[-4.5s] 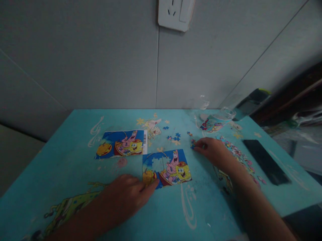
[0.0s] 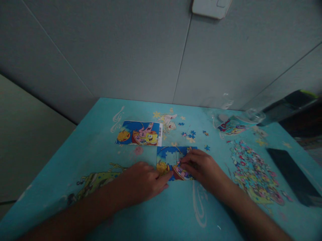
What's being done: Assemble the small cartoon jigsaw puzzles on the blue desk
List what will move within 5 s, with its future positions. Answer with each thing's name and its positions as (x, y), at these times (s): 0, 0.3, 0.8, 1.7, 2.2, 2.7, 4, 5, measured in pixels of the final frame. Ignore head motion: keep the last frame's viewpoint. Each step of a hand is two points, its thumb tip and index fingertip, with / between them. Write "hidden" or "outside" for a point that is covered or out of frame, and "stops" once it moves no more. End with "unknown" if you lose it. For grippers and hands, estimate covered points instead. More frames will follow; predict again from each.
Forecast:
small blue multicolored jigsaw piece: (206, 133) (206, 133) (206, 133) (206, 133) (201, 138) (174, 162) (170, 159) (170, 157)
right hand: (183, 165)/(180, 164) (184, 164)/(182, 165) (192, 157)/(187, 156) (209, 136)/(207, 133) (204, 141)/(200, 134) (179, 163)/(175, 161) (176, 161)/(170, 159) (177, 158)/(171, 156)

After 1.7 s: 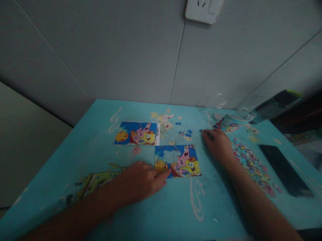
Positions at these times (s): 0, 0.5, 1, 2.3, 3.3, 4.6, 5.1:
small blue multicolored jigsaw piece: (202, 132) (197, 136) (172, 160) (167, 157) (167, 155) (201, 137) (199, 138)
right hand: (205, 134)/(203, 132) (200, 140)/(197, 133) (177, 161)/(173, 159) (174, 160)/(168, 157) (174, 157)/(169, 155) (205, 140)/(201, 137) (203, 141)/(199, 138)

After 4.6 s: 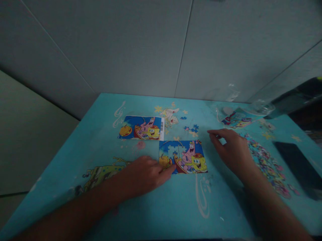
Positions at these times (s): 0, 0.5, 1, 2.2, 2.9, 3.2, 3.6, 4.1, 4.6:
small blue multicolored jigsaw piece: (208, 133) (206, 134) (211, 132) (198, 141) (197, 140) (186, 150) (185, 150) (184, 157) (180, 154)
right hand: (212, 136)/(208, 133) (211, 137)/(206, 134) (215, 135)/(211, 132) (202, 143)/(198, 142) (201, 142)/(196, 142) (194, 153)/(186, 151) (192, 154)/(183, 151) (187, 161)/(183, 155) (185, 159)/(179, 154)

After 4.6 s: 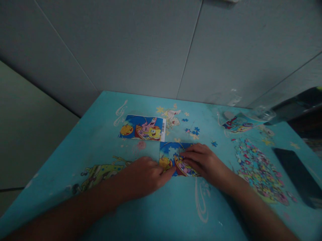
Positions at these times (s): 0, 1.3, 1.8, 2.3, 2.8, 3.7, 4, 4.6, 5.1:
small blue jigsaw piece: (214, 143) (214, 143) (214, 143) (213, 144) (200, 142) (185, 149) (184, 150) (184, 148) (177, 162)
left hand: (163, 176)/(174, 169) (163, 176)/(173, 170) (158, 175)/(172, 170) (159, 174)/(172, 169) (162, 175)/(173, 169) (164, 175)/(173, 170) (164, 175)/(174, 169) (164, 174)/(174, 169) (173, 172)/(171, 170)
right hand: (185, 161)/(179, 156) (186, 163)/(179, 161) (218, 141)/(214, 138) (215, 145)/(213, 143) (204, 144)/(198, 143) (188, 152)/(184, 148) (188, 153)/(183, 149) (190, 152)/(182, 148) (179, 163)/(179, 164)

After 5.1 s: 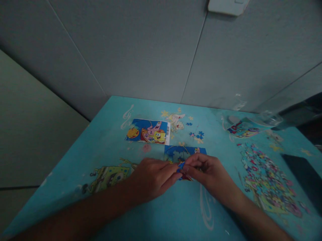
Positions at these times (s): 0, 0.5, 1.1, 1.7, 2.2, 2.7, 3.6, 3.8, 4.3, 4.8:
small blue jigsaw piece: (182, 166) (179, 166) (180, 167) (179, 160) (178, 160) (177, 159) (177, 162) (176, 161) (176, 161) hidden
left hand: (177, 175)/(176, 173) (176, 171)/(172, 176) (176, 171)/(176, 169) (169, 166)/(165, 167) (168, 166)/(169, 165) (167, 168)/(170, 165) (168, 167)/(169, 166) (167, 167)/(168, 167) (168, 169)/(170, 167) (165, 168)/(171, 168)
right hand: (183, 167)/(184, 168) (184, 169)/(179, 164) (184, 167)/(181, 170) (182, 161)/(181, 165) (180, 161)/(180, 161) (180, 161)/(177, 160) (182, 166)/(179, 167) (181, 166)/(177, 166) (180, 169)/(176, 165) (187, 162)/(183, 163)

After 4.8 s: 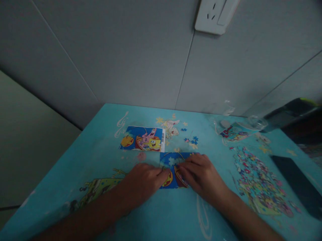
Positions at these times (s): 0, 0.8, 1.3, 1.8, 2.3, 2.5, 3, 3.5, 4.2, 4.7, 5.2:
blue jigsaw piece with pink patch: (187, 140) (187, 140) (190, 156) (186, 159) (188, 158) (183, 160) (196, 149) (200, 146) hidden hidden hidden
small dark blue jigsaw piece: (184, 129) (184, 129) (184, 129) (184, 129) (184, 129) (184, 129) (184, 129) (184, 129) (184, 129) (183, 153) (184, 160)
right hand: (182, 169)/(179, 170) (189, 141)/(188, 139) (191, 155)/(190, 157) (188, 159)/(186, 162) (188, 158)/(187, 161) (186, 160)/(184, 163) (201, 148)/(198, 150) (204, 146)/(201, 146) (185, 130)/(185, 131) (188, 152)/(184, 151) (191, 165)/(184, 163)

